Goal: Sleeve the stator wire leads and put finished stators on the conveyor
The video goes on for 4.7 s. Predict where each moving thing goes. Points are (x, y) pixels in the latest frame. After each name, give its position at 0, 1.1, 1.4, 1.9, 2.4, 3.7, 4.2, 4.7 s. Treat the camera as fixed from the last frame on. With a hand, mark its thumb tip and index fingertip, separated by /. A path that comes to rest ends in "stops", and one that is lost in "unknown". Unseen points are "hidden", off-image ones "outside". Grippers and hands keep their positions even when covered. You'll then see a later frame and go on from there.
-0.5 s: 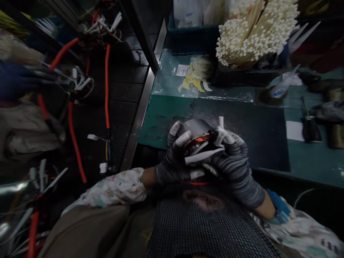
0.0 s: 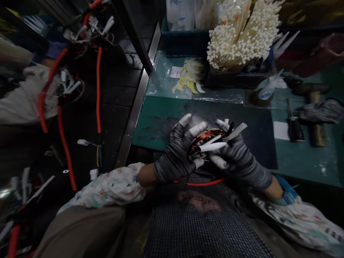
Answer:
stator with orange cable and white sleeves: (207, 140) (181, 124) (188, 123) (187, 126) (189, 125) (192, 123) (188, 125) (188, 125)
white cable tie: hidden hidden hidden hidden hidden (208, 147) (192, 115) (195, 126)
left hand: (205, 157)/(206, 126) (174, 126)/(181, 114) (181, 135)/(188, 130) (178, 135)/(188, 131) (196, 138)/(190, 132) (197, 140)/(190, 133) (198, 139)/(194, 134) (198, 140)/(193, 133)
right hand: (212, 154)/(205, 148) (187, 118)/(184, 119) (196, 118)/(187, 116) (248, 67)/(254, 57) (247, 61)/(249, 58) (233, 162)/(219, 163) (192, 125)/(192, 126) (199, 127)/(200, 124)

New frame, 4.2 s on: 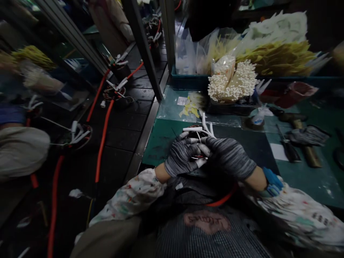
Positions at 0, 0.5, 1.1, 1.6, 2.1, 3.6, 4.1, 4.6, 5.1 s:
white cable tie: (199, 136) (204, 146) (204, 150) hidden hidden hidden hidden hidden hidden
white cable tie: hidden hidden hidden hidden hidden (235, 159) (211, 170) (209, 169) (200, 161)
left hand: (206, 159)/(202, 154) (206, 159)/(201, 153) (206, 159)/(203, 152) (207, 161)/(200, 155) (190, 151)/(194, 151) (201, 162)/(196, 150) (198, 159)/(196, 151) (199, 159)/(196, 151) (198, 160)/(196, 154)
right hand: (200, 146)/(199, 146) (208, 147)/(208, 145) (207, 161)/(205, 158) (202, 131)/(196, 132) (200, 137)/(192, 130) (255, 122)/(260, 119) (236, 185)/(220, 183) (230, 190)/(212, 181) (200, 145)/(197, 144)

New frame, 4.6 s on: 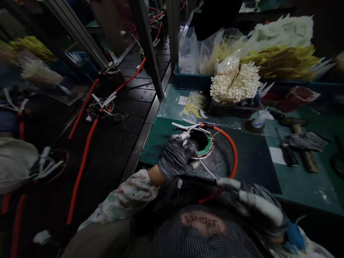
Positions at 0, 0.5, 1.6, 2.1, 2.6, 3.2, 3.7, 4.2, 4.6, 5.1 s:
stator with orange cable and white sleeves: (200, 144) (197, 142) (198, 141) (197, 140) (197, 140) (206, 158) (211, 154) (226, 152) (228, 148) (229, 144)
small white glue bottle: (259, 121) (259, 121) (259, 121) (262, 120) (229, 156) (220, 178) (229, 177) (242, 174) (244, 163) (278, 164)
white cable tie: hidden hidden hidden hidden hidden (210, 193) (217, 190) (233, 187) (240, 181) (237, 178)
white cable tie: (208, 170) (199, 161) hidden hidden hidden (223, 172) (228, 165) (239, 162) (243, 160) (246, 159)
right hand: (228, 192)/(210, 182) (200, 145)/(197, 145) (195, 155)/(192, 157) (258, 121)/(267, 119) (228, 156)/(229, 150) (215, 180)/(208, 171) (226, 177)/(218, 170) (239, 171)/(235, 166) (241, 160)/(241, 161) (272, 161)/(264, 156)

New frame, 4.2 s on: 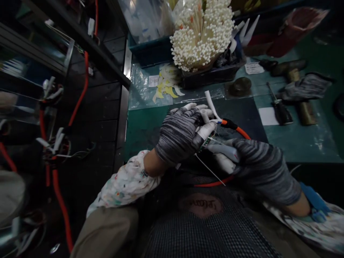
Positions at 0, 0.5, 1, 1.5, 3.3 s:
stator with orange cable and white sleeves: (202, 133) (204, 128) (202, 126) (193, 129) hidden
small white glue bottle: (224, 151) (228, 136) (267, 127) (242, 79) hidden
white cable tie: (211, 171) (220, 160) (215, 159) (181, 169) hidden
white cable tie: (216, 140) (220, 138) (225, 135) (210, 154) hidden
left hand: (213, 123)/(213, 116) (221, 104)/(214, 106) (225, 105)/(213, 107) (196, 146)/(191, 107) unknown
right hand: (218, 150)/(216, 143) (221, 136)/(224, 136) (255, 129)/(247, 125) (249, 82)/(270, 56) unknown

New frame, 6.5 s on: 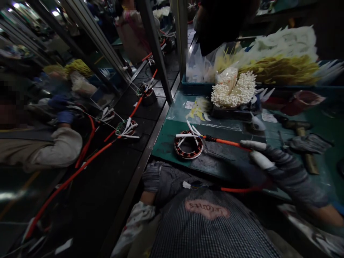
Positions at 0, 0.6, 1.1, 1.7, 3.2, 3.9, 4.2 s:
left hand: (158, 167)/(159, 167) (179, 146)/(186, 151) (180, 147)/(181, 147) (205, 138)/(208, 131) (189, 119)/(186, 117) (180, 141)/(184, 130) (195, 166)/(196, 153)
right hand: (250, 151)/(241, 143) (193, 154)/(188, 149) (192, 148)/(187, 150) (214, 161)/(211, 154) (204, 139)/(202, 137) (216, 128)/(213, 139) (215, 130)/(213, 138)

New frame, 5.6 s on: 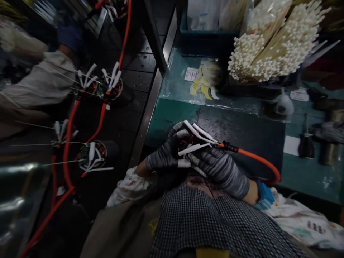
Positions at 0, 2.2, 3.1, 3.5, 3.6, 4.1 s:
stator with orange cable and white sleeves: (189, 145) (211, 140) (183, 126) stops
left hand: (191, 169)/(190, 132) (211, 155)/(205, 126) (186, 139)/(186, 135) (179, 143)/(188, 137) (180, 142)/(187, 136) (192, 141)/(187, 136)

